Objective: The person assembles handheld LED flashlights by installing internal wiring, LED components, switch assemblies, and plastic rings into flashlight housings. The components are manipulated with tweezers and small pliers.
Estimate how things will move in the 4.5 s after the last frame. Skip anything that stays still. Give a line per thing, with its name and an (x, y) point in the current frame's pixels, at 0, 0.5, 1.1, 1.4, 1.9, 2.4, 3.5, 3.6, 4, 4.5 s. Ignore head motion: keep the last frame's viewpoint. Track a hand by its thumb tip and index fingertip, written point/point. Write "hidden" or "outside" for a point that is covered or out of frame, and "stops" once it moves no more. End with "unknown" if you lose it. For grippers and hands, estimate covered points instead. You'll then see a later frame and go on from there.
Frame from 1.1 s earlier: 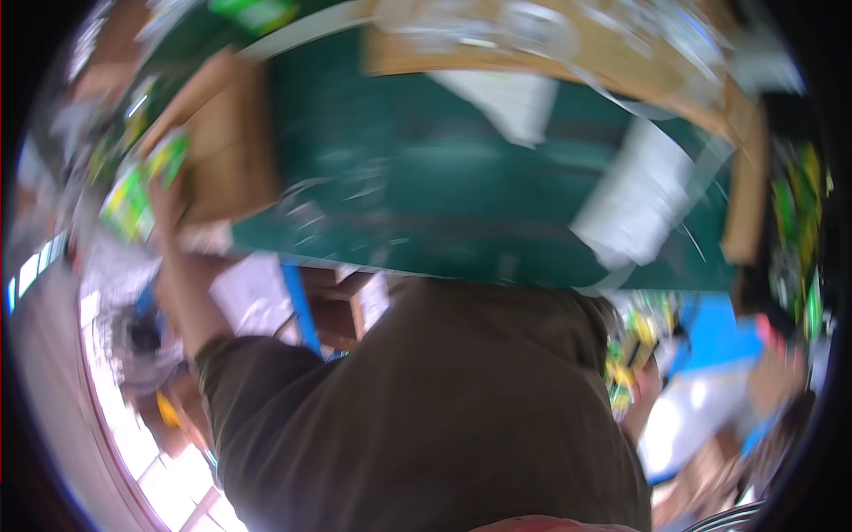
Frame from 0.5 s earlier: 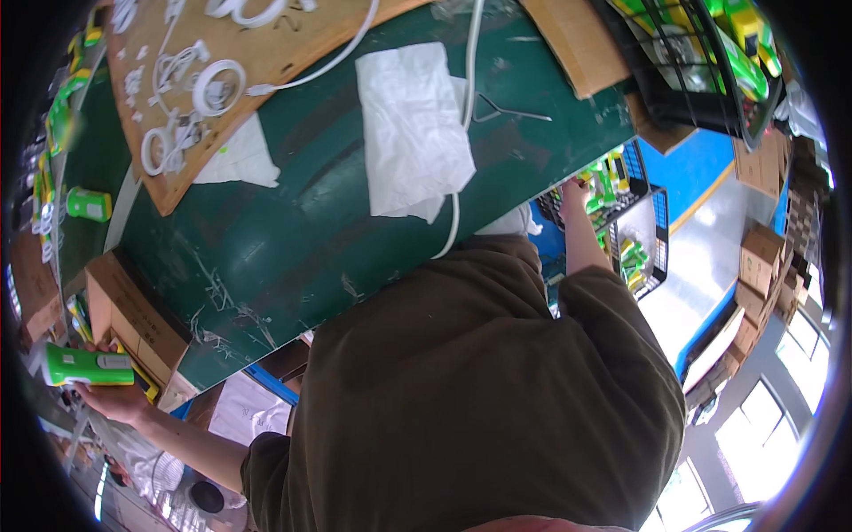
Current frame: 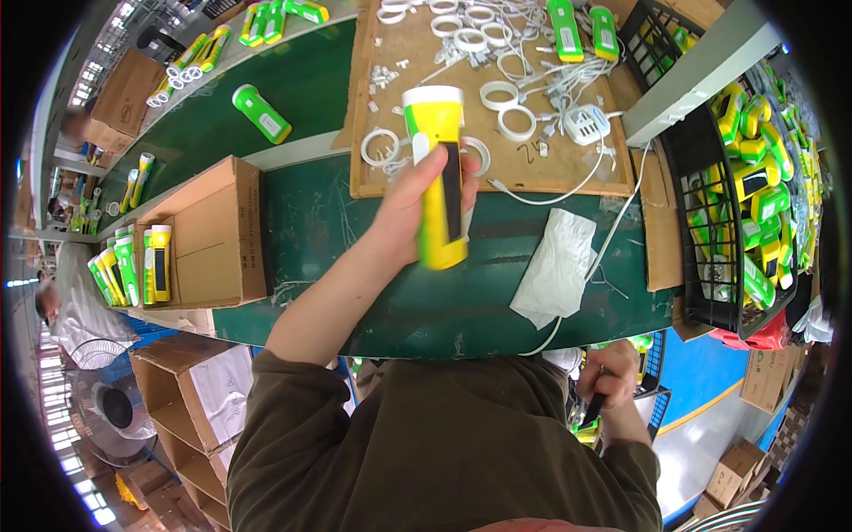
green and yellow flashlight: (438, 176) (450, 148) (479, 155) (449, 169) (459, 160) (463, 167) (487, 184) (491, 187) (455, 155) (484, 160)
small black card: (594, 406) (580, 176) (496, 188) (472, 270) (524, 191) (552, 189) (550, 187) (548, 187) (585, 158) (542, 195)
white charging cable: (564, 197) (564, 197) (564, 197) (564, 197) (564, 197) (578, 161) (591, 156) (592, 158) (590, 184) (590, 184)
left hand: (418, 137)/(470, 149) (440, 100)/(474, 130) (491, 124)/(481, 112) (424, 91)/(459, 111) (459, 104)/(475, 122) (440, 97)/(491, 136) (471, 127)/(506, 165) (480, 135)/(507, 166) (417, 66)/(477, 84) (450, 69)/(497, 86)
right hand: (594, 351)/(603, 372) (548, 159)/(575, 158) (504, 203)/(508, 196) (495, 263)/(477, 257) (519, 199)/(530, 177) (521, 187)/(526, 172) (525, 192)/(539, 190) (525, 194)/(537, 193) (555, 155)/(557, 143) (489, 219)/(525, 208)

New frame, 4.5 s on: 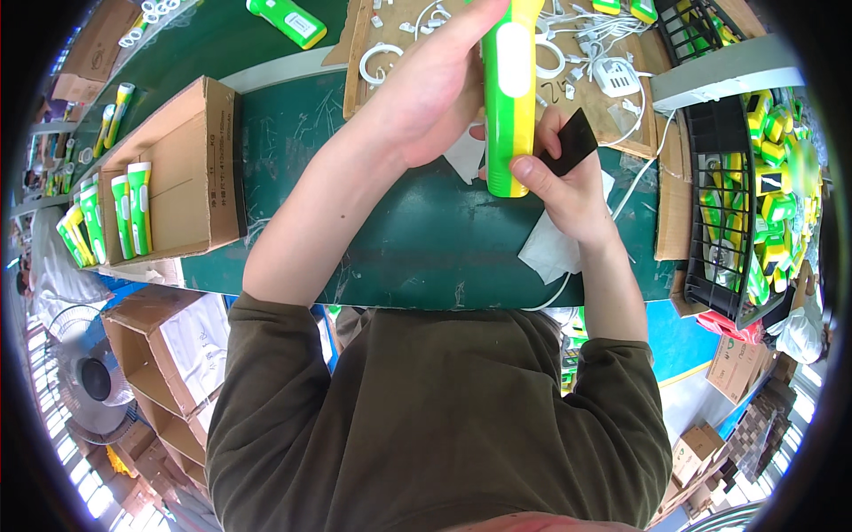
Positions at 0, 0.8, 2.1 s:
green and yellow flashlight: (510, 93) (772, 97) hidden
green and yellow flashlight: (140, 209) (143, 192) (494, 69)
small black card: (570, 142) (793, 148) (619, 117)
white charging cable: (628, 133) (628, 133) (577, 133)
left hand: outside/(532, 16) (145, 227)/(127, 224) (492, 23)/(517, 58)
right hand: (507, 161)/(547, 154) (769, 103)/(767, 114) (594, 113)/(602, 105)

